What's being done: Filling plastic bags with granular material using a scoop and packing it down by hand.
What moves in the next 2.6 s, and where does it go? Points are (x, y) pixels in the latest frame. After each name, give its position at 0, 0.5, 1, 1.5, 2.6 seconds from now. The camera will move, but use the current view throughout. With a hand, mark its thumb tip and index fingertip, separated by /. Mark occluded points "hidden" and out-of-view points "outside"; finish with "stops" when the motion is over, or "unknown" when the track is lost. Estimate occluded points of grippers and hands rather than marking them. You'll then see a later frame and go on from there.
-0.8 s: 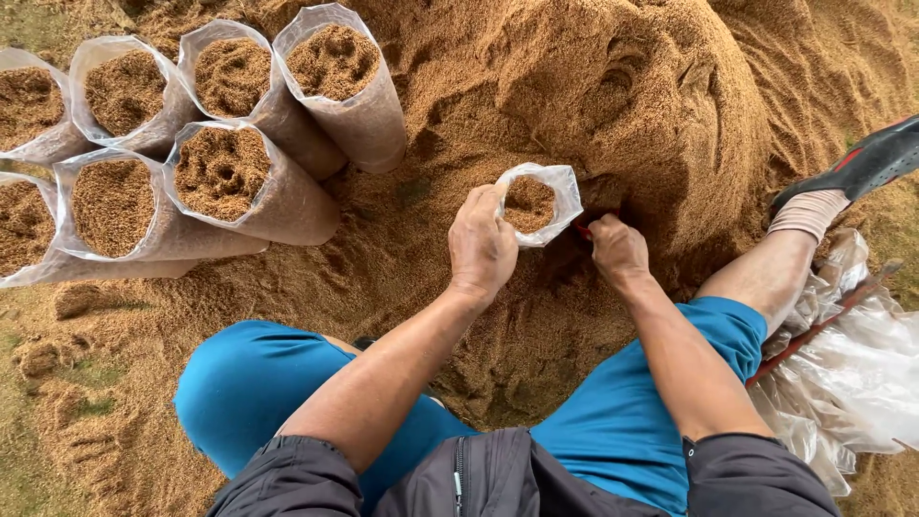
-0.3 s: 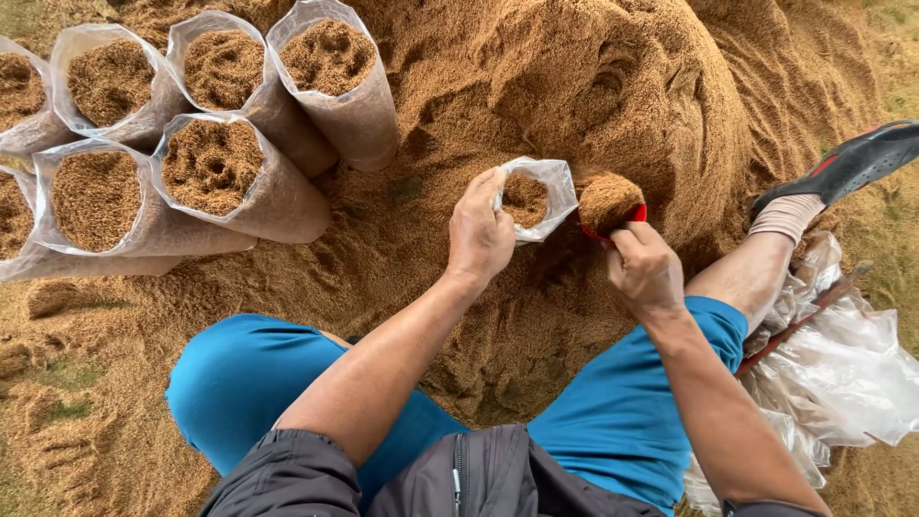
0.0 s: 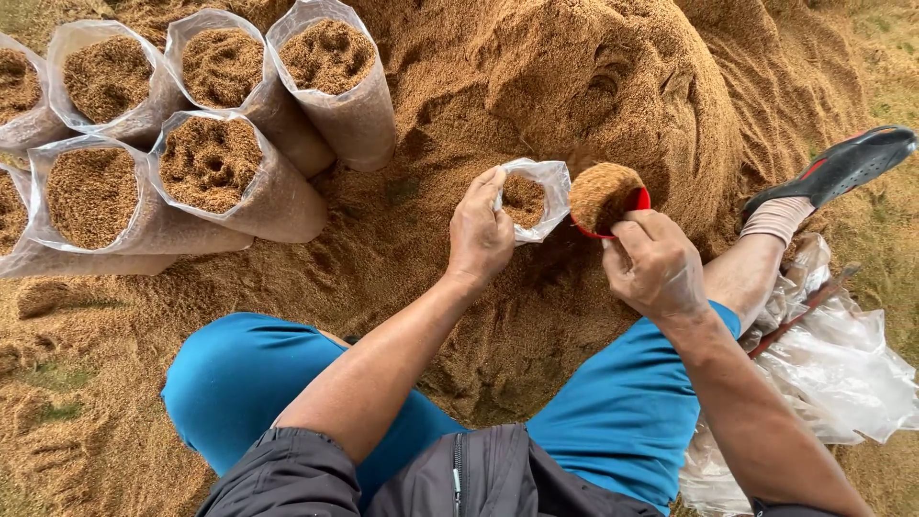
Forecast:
red plastic scoop: (609, 203) (550, 207) (537, 205) (599, 188) hidden
clear plastic bag partly filled with brown granules: (533, 201) (523, 192) (515, 194) (528, 201) (528, 190)
left hand: (490, 213)/(501, 172) (495, 216)/(509, 170) (489, 215)/(503, 173) (489, 215)/(506, 182) (492, 191)/(493, 195)
right hand: (605, 238)/(612, 232) (573, 231)/(565, 222) (548, 184)/(536, 185) (636, 182)/(614, 177) (518, 231)/(519, 225)

